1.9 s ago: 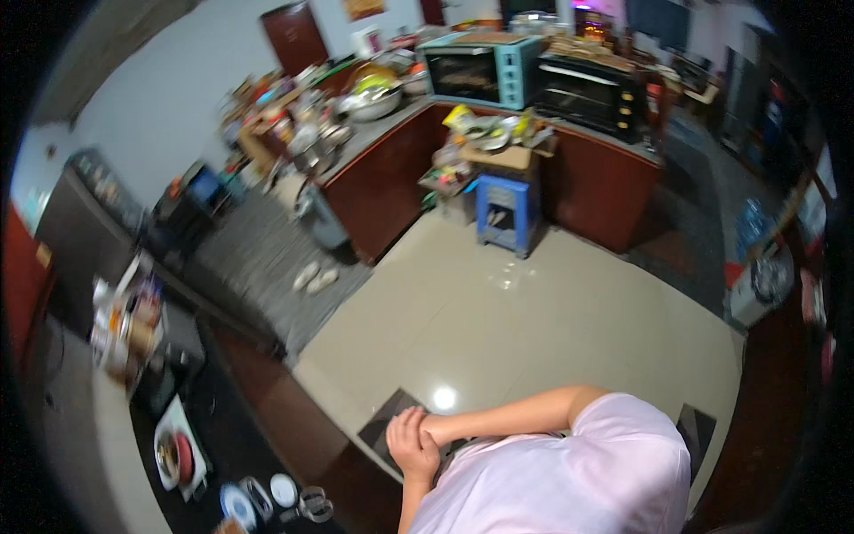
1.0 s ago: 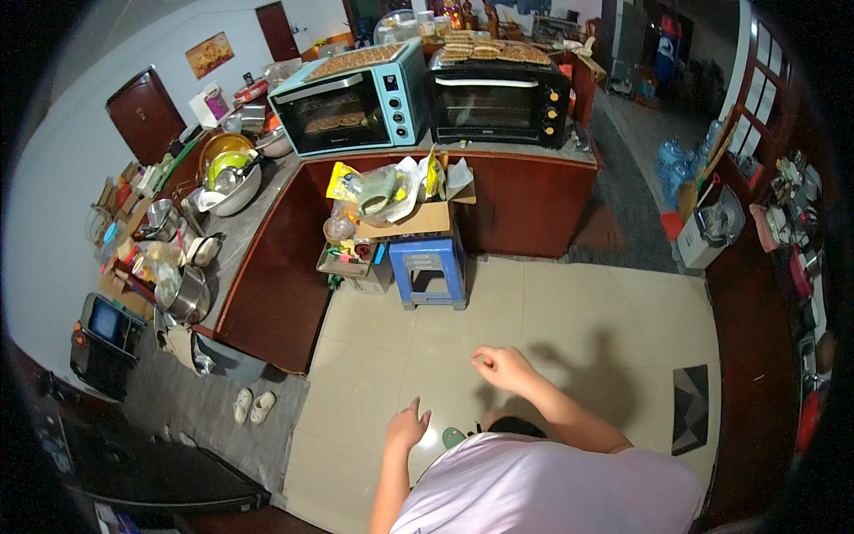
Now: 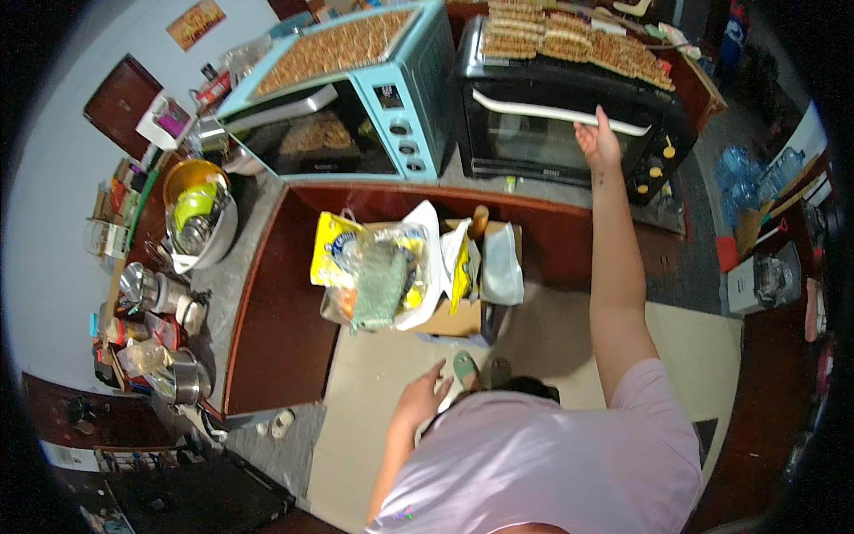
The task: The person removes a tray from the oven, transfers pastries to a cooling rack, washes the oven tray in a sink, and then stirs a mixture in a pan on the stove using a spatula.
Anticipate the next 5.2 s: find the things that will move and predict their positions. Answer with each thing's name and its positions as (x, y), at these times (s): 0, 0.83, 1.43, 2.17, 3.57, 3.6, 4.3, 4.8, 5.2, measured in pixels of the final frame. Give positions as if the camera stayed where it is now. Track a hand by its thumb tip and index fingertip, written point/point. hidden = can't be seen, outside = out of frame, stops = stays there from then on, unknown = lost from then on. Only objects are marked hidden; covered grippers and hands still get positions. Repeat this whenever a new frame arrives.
black oven's glass door: (550, 142) (549, 238) (545, 228) stops
green patterned oven mitt: (380, 284) (380, 264) (523, 245) (562, 154) (572, 217) (571, 218) (569, 246) (569, 261) (570, 274)
wire oven rack: hidden (552, 124) (552, 124) (527, 125) (563, 141) (562, 144) (572, 153) (568, 168) (564, 186)
oval nut-topped pastry: hidden (556, 105) (556, 105) hidden (561, 150) (560, 152) (571, 163) (568, 179) (565, 196)
oval nut-topped pastry: hidden hidden hidden hidden (542, 161) (541, 162) (544, 178) (541, 194) (541, 208)
oval nut-topped pastry: hidden hidden hidden hidden (544, 147) (544, 149) (548, 164) (545, 179) (545, 191)
oval nut-topped pastry: hidden hidden hidden hidden (544, 135) (544, 136) (548, 150) (545, 164) (545, 175)
oval nut-topped pastry: hidden hidden hidden hidden (545, 123) (544, 124) (549, 138) (547, 150) (546, 161)
oval nut-topped pastry: hidden hidden hidden hidden (547, 113) (546, 113) (552, 126) (549, 136) (548, 147)
oval nut-topped pastry: hidden hidden hidden hidden (507, 108) (506, 109) (511, 119) (505, 130) (503, 141)
oval nut-topped pastry: hidden hidden hidden hidden (503, 117) (502, 119) (507, 130) (501, 143) (500, 154)
oval nut-topped pastry: hidden hidden hidden hidden (501, 129) (500, 131) (504, 142) (499, 157) (497, 168)
oval nut-topped pastry: hidden hidden hidden hidden (499, 141) (499, 143) (502, 156) (497, 171) (495, 184)
oval nut-topped pastry: hidden hidden hidden hidden (497, 154) (497, 156) (499, 169) (493, 185) (491, 199)
oval nut-topped pastry: hidden (516, 98) (516, 98) hidden (519, 139) (516, 144) (526, 150) (520, 168) (512, 189)
left hand: (448, 380)/(440, 363) (384, 287)/(375, 276) (540, 221)/(534, 228) (550, 175)/(547, 178) unknown
right hand: (596, 107)/(589, 115) (568, 287)/(554, 288) (544, 223)/(523, 229) (583, 155)/(576, 159) (600, 226)/(587, 228) (600, 228)/(586, 232) (629, 224)/(625, 236) (606, 227)/(610, 231) (584, 237)/(585, 219)

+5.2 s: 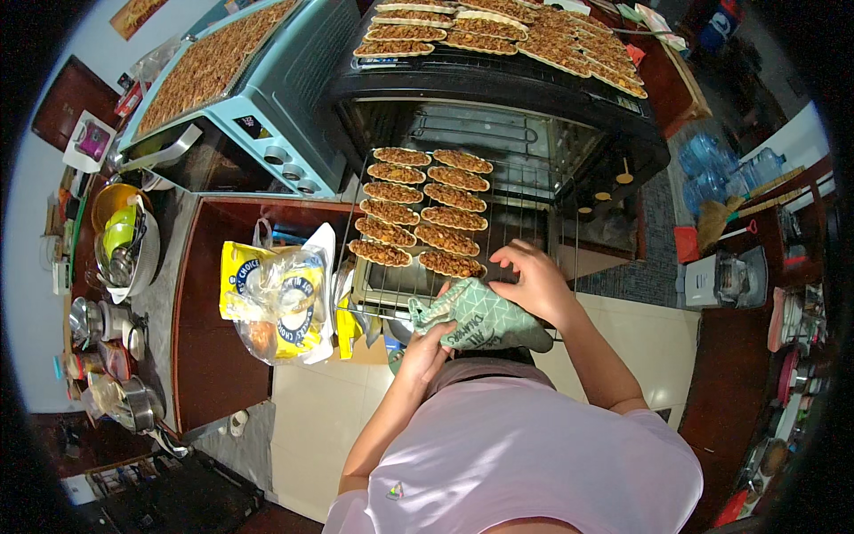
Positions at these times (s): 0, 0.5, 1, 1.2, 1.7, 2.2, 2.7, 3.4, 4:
green patterned oven mitt: (480, 318) (460, 339) (424, 376) (418, 393) (411, 390) (337, 376) (249, 364) (228, 350) (223, 347)
wire oven rack: (460, 236) (410, 273) (341, 341) (334, 365) (326, 358) (220, 338) (147, 321) (134, 304) (127, 300)
oval nut-topped pastry: (451, 264) (405, 312) (330, 390) (327, 418) (345, 138) (246, 42) hidden hidden hidden
oval nut-topped pastry: (447, 240) (421, 265) (364, 311) (353, 326) (330, 325) (249, 322) (188, 299) (161, 171) (165, 93)
oval nut-topped pastry: (454, 219) (426, 241) (363, 287) (356, 305) (329, 300) (242, 298) (185, 279) (169, 270) (165, 269)
oval nut-topped pastry: (455, 198) (428, 217) (365, 258) (357, 273) (327, 268) (241, 272) (190, 254) (177, 246) (172, 246)
oval nut-topped pastry: (458, 179) (429, 197) (362, 235) (353, 251) (322, 246) (234, 252) (185, 235) (172, 229) (168, 230)
oval nut-topped pastry: (462, 160) (431, 176) (361, 214) (352, 229) (319, 224) (227, 233) (179, 219) (168, 214) (164, 214)
oval nut-topped pastry: (402, 156) (368, 176) (297, 225) (286, 240) (255, 247) (184, 266) (148, 242) (140, 233) (137, 235)
oval nut-topped pastry: (396, 174) (364, 195) (297, 245) (287, 259) (257, 266) (188, 284) (151, 257) (143, 247) (139, 249)
oval nut-topped pastry: (392, 192) (363, 215) (299, 266) (290, 281) (262, 288) (195, 303) (156, 274) (147, 263) (143, 265)
oval nut-topped pastry: (390, 212) (361, 235) (303, 286) (295, 301) (268, 310) (204, 321) (161, 290) (151, 278) (148, 280)
oval nut-topped pastry: (384, 232) (360, 256) (306, 307) (297, 323) (272, 332) (212, 342) (166, 308) (155, 295) (152, 297)
oval nut-topped pastry: (379, 254) (335, 298) (275, 367) (268, 387) (258, 388) (194, 380) (134, 343) (122, 327) (119, 326)
left hand: (454, 327)/(448, 288) (440, 350)/(434, 307) (400, 395)/(389, 351) (394, 410)/(380, 365) (378, 411)/(359, 368) (310, 402)/(290, 361) (233, 380)/(228, 338) (211, 366)/(207, 326) (207, 363)/(203, 324)
right hand: (495, 286)/(499, 262) (470, 300)/(471, 284) (418, 344)/(419, 327) (420, 363)/(422, 342) (412, 149)/(438, 135) (260, 43)/(277, 29) (208, 293)/(213, 267) (182, 177)/(190, 161) (178, 123)/(187, 105)

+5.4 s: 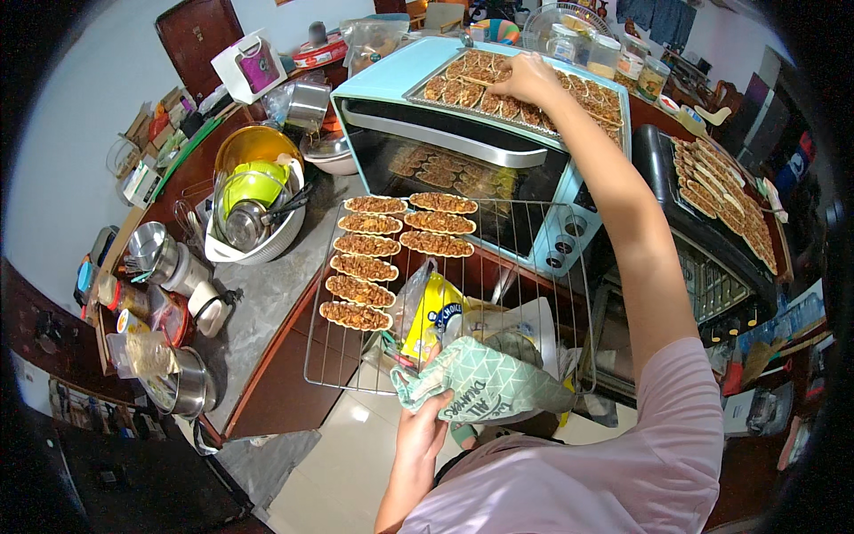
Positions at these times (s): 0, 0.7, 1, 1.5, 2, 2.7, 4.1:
green patterned oven mitt: (483, 383) (481, 371) (485, 373) (490, 372) (495, 373) (497, 374) (501, 366)
wire oven rack: (451, 290) (461, 269) (466, 273) (468, 271) (475, 271) (474, 273) (479, 262)
oval nut-topped pastry: (435, 244) (445, 216) (539, 90) (546, 80) hidden hidden hidden
oval nut-topped pastry: (439, 223) (439, 200) (443, 202) (447, 201) (459, 201) (460, 204) (524, 77)
oval nut-topped pastry: (443, 203) (446, 181) (447, 182) (451, 180) (464, 180) (464, 183) (469, 171)
oval nut-topped pastry: (375, 204) (378, 182) (380, 183) (386, 180) (398, 176) (399, 181) (403, 167)
oval nut-topped pastry: (370, 224) (370, 204) (371, 204) (375, 201) (388, 197) (389, 202) (391, 189)
oval nut-topped pastry: (367, 246) (366, 226) (368, 227) (371, 224) (383, 220) (385, 225) (387, 211)
oval nut-topped pastry: (364, 267) (361, 250) (363, 250) (365, 248) (377, 243) (379, 247) (381, 235)
oval nut-topped pastry: (360, 291) (357, 274) (359, 274) (361, 273) (371, 269) (373, 272) (375, 260)
oval nut-topped pastry: (355, 316) (351, 300) (353, 300) (355, 300) (365, 295) (368, 298) (369, 287)
left hand: (451, 397)/(435, 353) (449, 387)/(433, 337) (448, 386)/(431, 338) (453, 386)/(436, 337) (461, 383)/(443, 334) (462, 386)/(446, 339) (464, 379)/(448, 330)
right hand: (490, 93)/(505, 76) (487, 227)/(493, 211) (558, 101)/(568, 100) (558, 92)/(566, 88) (547, 99)/(546, 97) (544, 93)/(547, 87) (541, 88)/(553, 82)

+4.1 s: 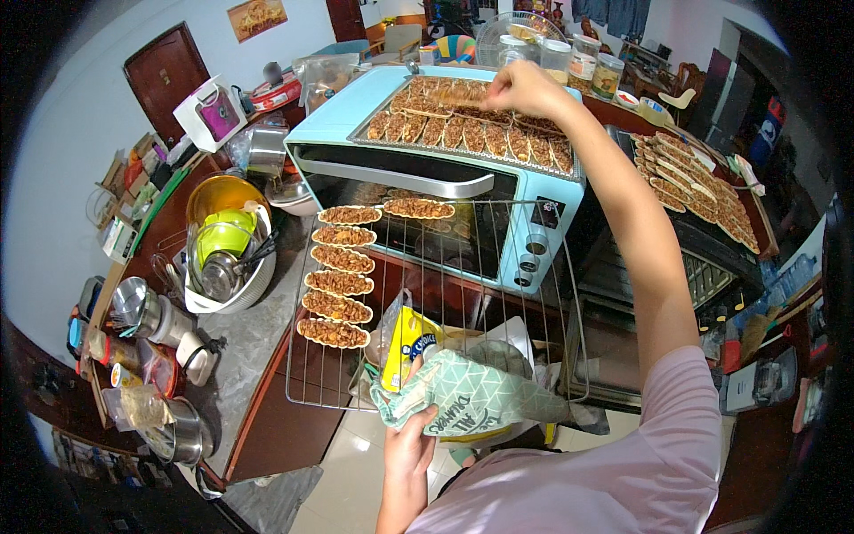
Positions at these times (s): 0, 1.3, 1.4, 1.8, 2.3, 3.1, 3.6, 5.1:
green patterned oven mitt: (470, 396) (464, 405) (464, 403) (467, 403) (486, 401) (500, 401) (507, 398) (511, 406)
wire oven rack: (438, 298) (426, 298) (425, 300) (415, 300) (440, 291) (458, 293) (464, 289) (472, 296)
oval nut-topped pastry: (418, 208) (430, 91) (437, 83) hidden hidden hidden hidden hidden
oval nut-topped pastry: (350, 215) (334, 213) (332, 217) (327, 217) (361, 193) (487, 119) stops
oval nut-topped pastry: (343, 236) (330, 234) (328, 239) (325, 239) (358, 216) (374, 215) (389, 206) hidden
oval nut-topped pastry: (342, 259) (328, 259) (326, 263) (325, 263) (355, 241) (370, 240) (387, 233) (398, 236)
oval nut-topped pastry: (339, 283) (326, 283) (324, 288) (323, 290) (352, 268) (367, 267) (382, 259) (393, 264)
oval nut-topped pastry: (336, 307) (324, 310) (323, 314) (323, 316) (347, 297) (362, 294) (377, 287) (387, 291)
oval nut-topped pastry: (334, 334) (321, 337) (320, 341) (322, 344) (343, 326) (356, 324) (369, 316) (378, 320)
left hand: (433, 413)/(415, 367) (428, 420)/(408, 371) (428, 421)/(407, 373) (433, 427)/(409, 378) (456, 423)/(435, 368) (466, 422)/(448, 367) (480, 420)/(461, 364) (485, 427)/(470, 371)
right hand: (485, 110)/(498, 101) (453, 108)/(464, 95) (454, 94)/(466, 81) (422, 104)/(434, 91) (398, 210)/(404, 190) (492, 141)/(498, 119) (426, 219)/(430, 202) (443, 252)/(447, 229)

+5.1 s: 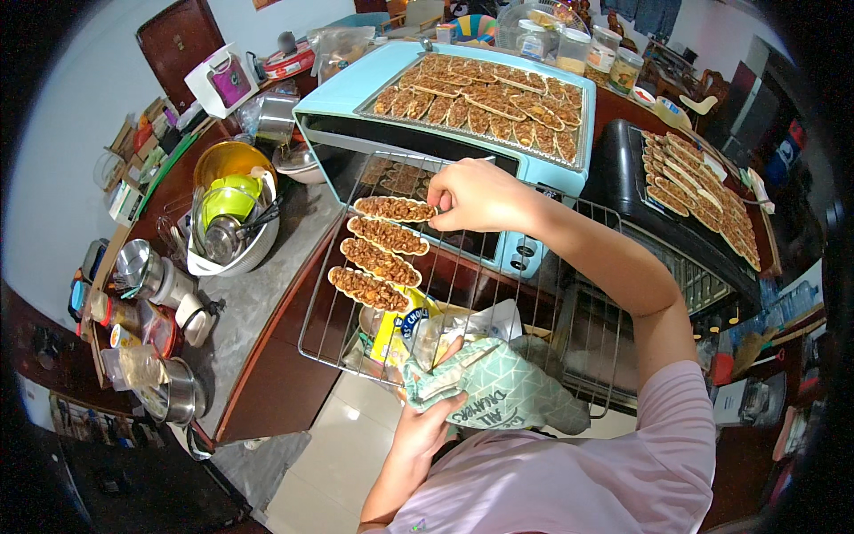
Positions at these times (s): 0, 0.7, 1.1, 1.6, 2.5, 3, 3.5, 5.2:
green patterned oven mitt: (491, 387) (488, 387) (479, 392) (478, 388) (451, 390) (445, 388) (454, 384) (458, 389)
wire oven rack: (463, 274) (462, 279) (436, 286) (435, 284) (391, 295) (376, 294) (397, 288) (426, 289)
oval nut-topped pastry: (395, 210) (449, 108) hidden hidden hidden hidden hidden hidden
oval nut-topped pastry: (388, 236) (378, 243) (367, 251) (362, 246) (396, 99) hidden hidden hidden
oval nut-topped pastry: (380, 262) (370, 268) (361, 277) (358, 274) (324, 291) (321, 290) (325, 278) hidden
oval nut-topped pastry: (370, 290) (360, 296) (353, 304) (349, 302) (320, 317) (316, 315) (324, 309) (354, 256)
left hand: (464, 404)/(455, 348) (454, 405)/(447, 349) (448, 408)/(437, 353) (448, 406)/(437, 348) (419, 408)/(406, 355) (420, 408)/(408, 351) (426, 403)/(411, 348) (429, 405)/(415, 350)
right hand: (438, 228)/(444, 206) (465, 121)/(480, 108) (426, 188)/(430, 160) (402, 265)/(408, 242) (404, 111)/(422, 91) (368, 306)/(363, 264) (370, 294)/(378, 269) (397, 273)/(411, 252)

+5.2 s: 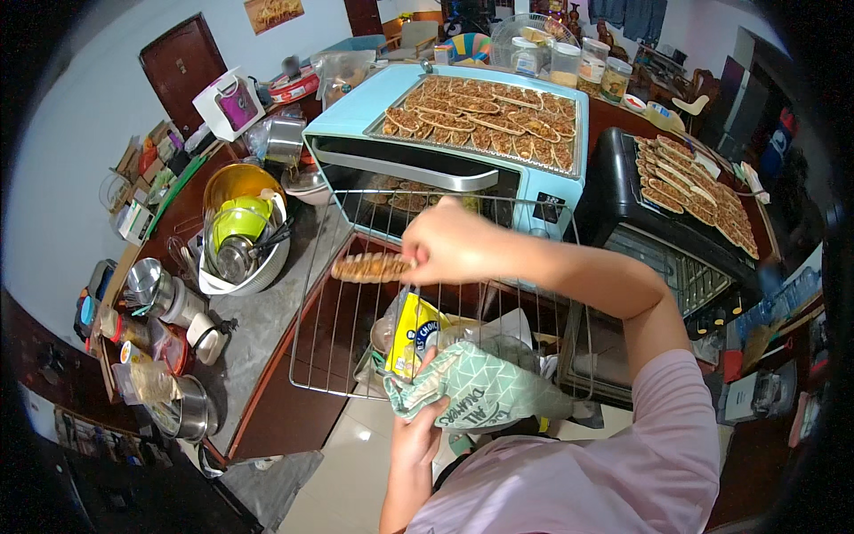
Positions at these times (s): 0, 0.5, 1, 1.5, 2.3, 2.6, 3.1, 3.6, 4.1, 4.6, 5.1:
green patterned oven mitt: (475, 390) (467, 407) (481, 417) (521, 413) (562, 302) (555, 274) (567, 273) (531, 335) (462, 337) (451, 350) (483, 351)
wire oven rack: (443, 291) (448, 309) (466, 330) (525, 318) (572, 221) (562, 192) (570, 191) (588, 206) stops
oval nut-topped pastry: (371, 267) (518, 102) hidden hidden hidden hidden hidden hidden hidden hidden hidden
left hand: (448, 406)/(431, 356) (430, 425)/(409, 377) (440, 432)/(420, 389) (474, 423)/(472, 387) (524, 297)/(528, 274) (526, 266)/(528, 250) (537, 263)/(548, 237) (488, 308)/(489, 297) (441, 337)/(416, 323) (428, 344)/(400, 330) (560, 326)/(554, 327)
right hand: (413, 281)/(425, 262) (536, 111)/(552, 99) (587, 209)/(587, 195) (566, 376)/(557, 376) (626, 415)/(621, 419) (618, 427)/(611, 434) (595, 427)/(592, 432) (623, 386)/(618, 391) (628, 305)/(629, 300) (628, 309)/(628, 305) (634, 333)/(635, 327)

